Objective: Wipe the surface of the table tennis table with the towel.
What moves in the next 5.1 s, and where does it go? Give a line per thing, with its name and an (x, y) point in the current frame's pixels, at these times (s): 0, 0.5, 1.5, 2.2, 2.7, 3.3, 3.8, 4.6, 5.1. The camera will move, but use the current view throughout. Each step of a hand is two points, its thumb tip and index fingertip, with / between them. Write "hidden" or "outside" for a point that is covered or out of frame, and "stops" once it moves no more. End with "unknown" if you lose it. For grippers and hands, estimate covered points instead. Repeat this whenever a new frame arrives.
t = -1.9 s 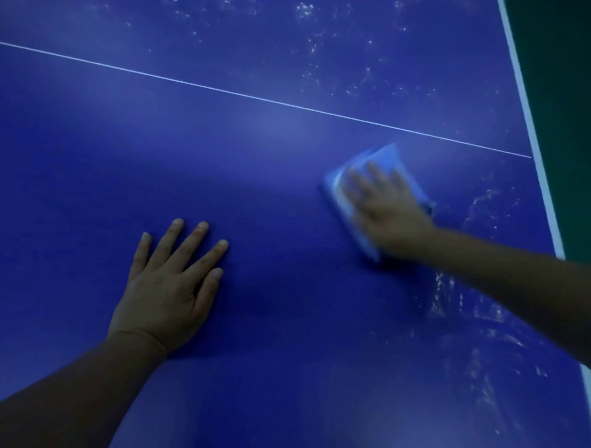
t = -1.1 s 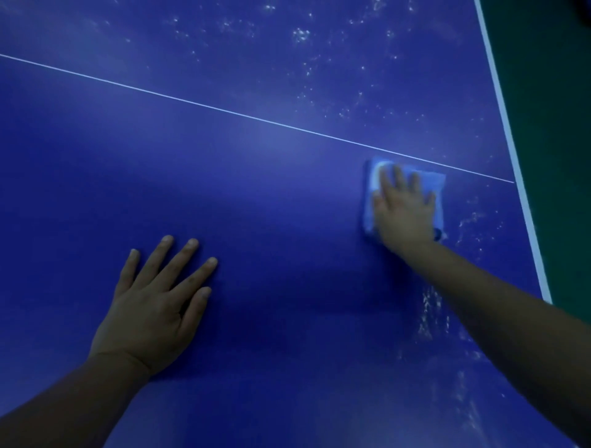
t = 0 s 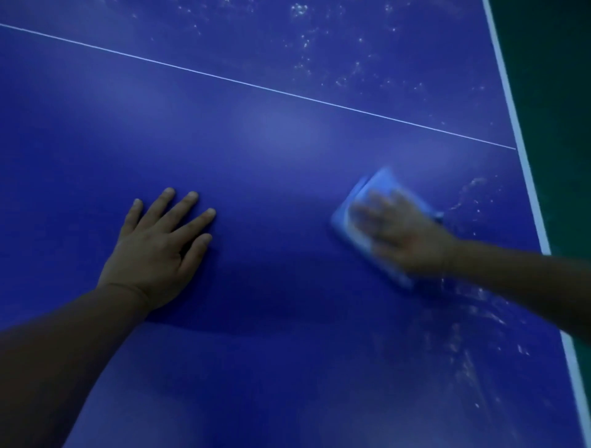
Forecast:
light blue towel: (383, 222) (399, 271) outside (394, 444) (402, 363) (391, 437) (404, 338) outside outside
left hand: (204, 236)/(208, 212) (186, 321)/(178, 273) outside/(217, 428) outside/(215, 428) outside/(216, 428) outside/(217, 428) outside/(205, 423) outside/(205, 424) outside
right hand: (366, 253)/(347, 227) (374, 285)/(360, 248) outside/(355, 445) outside/(336, 409) (359, 354)/(372, 313) (340, 436)/(357, 383) (363, 333)/(374, 295) outside/(368, 432) outside

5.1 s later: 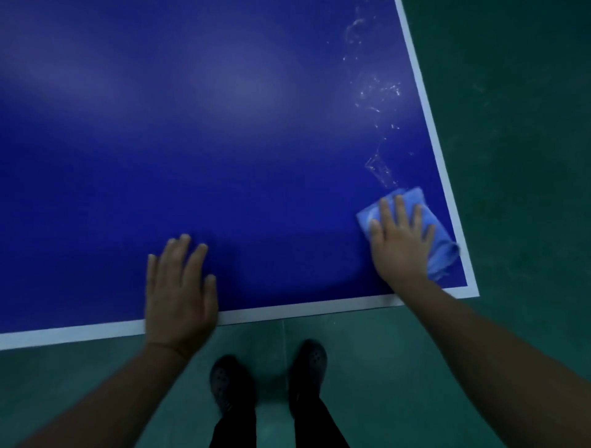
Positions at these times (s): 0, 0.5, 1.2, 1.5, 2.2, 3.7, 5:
light blue towel: (408, 231) (444, 221) (439, 264) (434, 251) (233, 215) (319, 204) (404, 240)
left hand: (208, 275)/(198, 249) (315, 283)/(301, 256) (318, 281)/(298, 257) (314, 284)/(302, 259) (109, 329)/(78, 299) (194, 311)/(165, 275) (265, 291)/(247, 255)
right hand: (375, 221)/(385, 199) (414, 216)/(421, 195) (410, 273)/(408, 249) (402, 238)/(414, 218) (189, 218)/(205, 191) (289, 202)/(295, 179) (373, 233)/(378, 211)

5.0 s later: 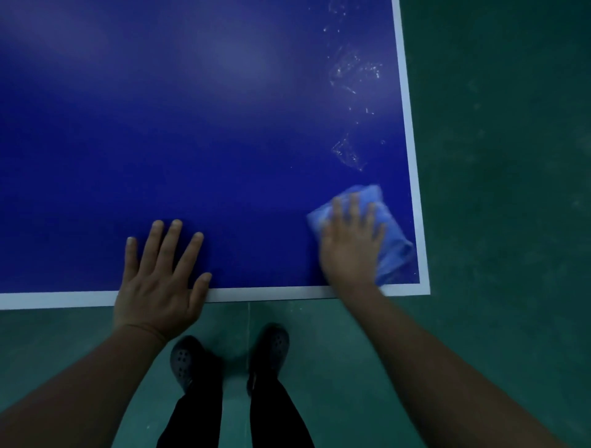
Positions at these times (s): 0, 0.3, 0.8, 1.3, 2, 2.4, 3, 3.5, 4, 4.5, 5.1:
light blue towel: (362, 231) (385, 220) (386, 218) (417, 193) (364, 243) (332, 255) (262, 187) (339, 194) (388, 229) (318, 187) (408, 224)
left hand: (206, 271)/(192, 231) (205, 271)/(190, 229) (255, 277)/(237, 240) (264, 271)/(245, 236) (265, 269)/(243, 236) (257, 270)/(241, 237) (228, 254)/(206, 218) (232, 256)/(214, 226) stops
right hand: (330, 221)/(340, 199) (354, 217)/(360, 198) (379, 219)/(382, 210) (415, 203)/(432, 176) (351, 249)/(342, 232) (316, 268)/(303, 251) (237, 197)/(231, 172) (319, 192)/(318, 180) (369, 235)/(364, 221) (298, 189)/(291, 175) (394, 221)/(398, 210)

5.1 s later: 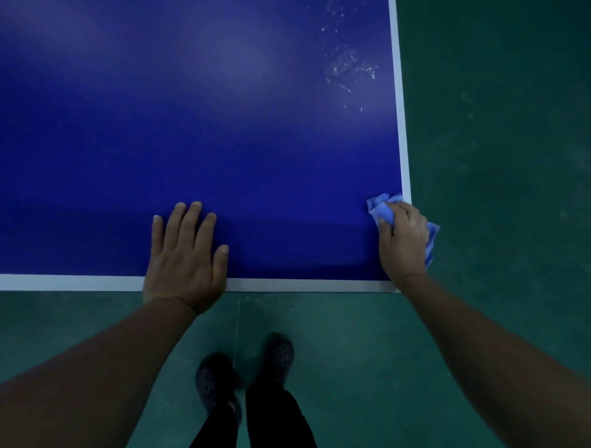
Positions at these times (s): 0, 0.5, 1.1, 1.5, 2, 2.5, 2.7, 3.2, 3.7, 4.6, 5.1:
light blue towel: (399, 222) (394, 201) (383, 174) (340, 148) (381, 83) (415, 141) (424, 100) (372, 114) (393, 76) (350, 89) (369, 93)
left hand: (222, 245)/(206, 218) (221, 244)/(201, 217) (296, 201)/(264, 185) (284, 199)/(260, 187) (281, 198)/(253, 184) (283, 199)/(252, 184) (283, 199)/(252, 185) (284, 199)/(252, 184) (284, 200)/(252, 184) (280, 200)/(245, 187) (328, 137)/(300, 133)
right hand: (386, 218)/(390, 208) (379, 203)/(377, 199) (368, 180)/(364, 167) (315, 157)/(319, 137) (366, 76)/(372, 73) (423, 113)/(424, 120) (434, 88)/(436, 80) (365, 131)/(362, 119) (384, 81)/(387, 69) (344, 101)/(337, 84) (364, 102)/(348, 93)

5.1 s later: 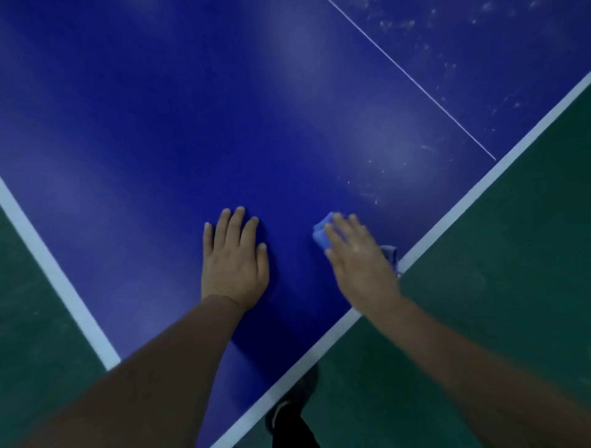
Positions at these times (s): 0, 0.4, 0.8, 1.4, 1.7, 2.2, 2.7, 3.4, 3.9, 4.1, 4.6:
light blue towel: (349, 242) (279, 160) (395, 195) (366, 225) (414, 206) (385, 193) (477, 151) (375, 132) (466, 123) (398, 146) (426, 183)
left hand: (260, 244)/(251, 220) (259, 239)/(247, 217) (262, 240)/(249, 218) (262, 241)/(248, 218) (264, 241)/(249, 217) (322, 206)/(308, 188) (328, 197)/(306, 183) stops
right hand: (333, 246)/(334, 226) (265, 160)/(265, 141) (381, 192)/(391, 174) (350, 237)/(348, 213) (404, 195)/(411, 182) (364, 190)/(365, 167) (474, 149)/(477, 138) (365, 130)/(363, 106) (464, 118)/(464, 109) (394, 150)/(383, 135) (430, 189)/(405, 178)

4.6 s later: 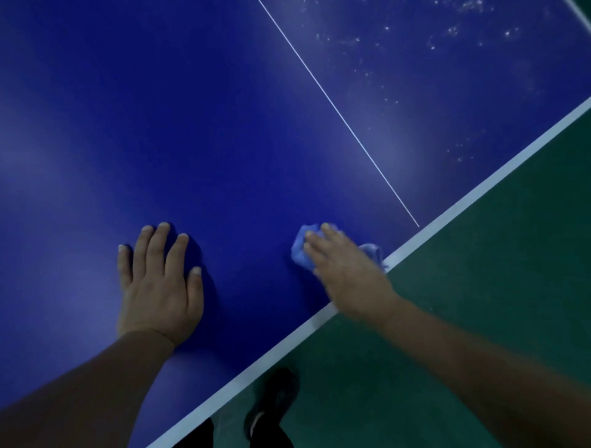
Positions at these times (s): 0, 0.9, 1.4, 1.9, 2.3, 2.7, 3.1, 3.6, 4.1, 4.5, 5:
light blue towel: (331, 251) (310, 227) (360, 197) (364, 197) (406, 172) (485, 144) (482, 139) (372, 104) (418, 128) (394, 179) (379, 139)
left hand: (192, 267)/(177, 240) (197, 267)/(190, 235) (196, 266)/(186, 237) (303, 213)/(282, 185) (308, 211)/(288, 185) stops
right hand: (332, 261)/(311, 240) (306, 234)/(292, 212) (359, 204)/(346, 179) (368, 202)/(344, 195) (406, 174)/(394, 155) (488, 134)/(481, 121) (476, 137)/(477, 121) (376, 112)/(360, 97) (416, 130)/(405, 115) (397, 187)/(377, 168) (378, 144)/(363, 127)

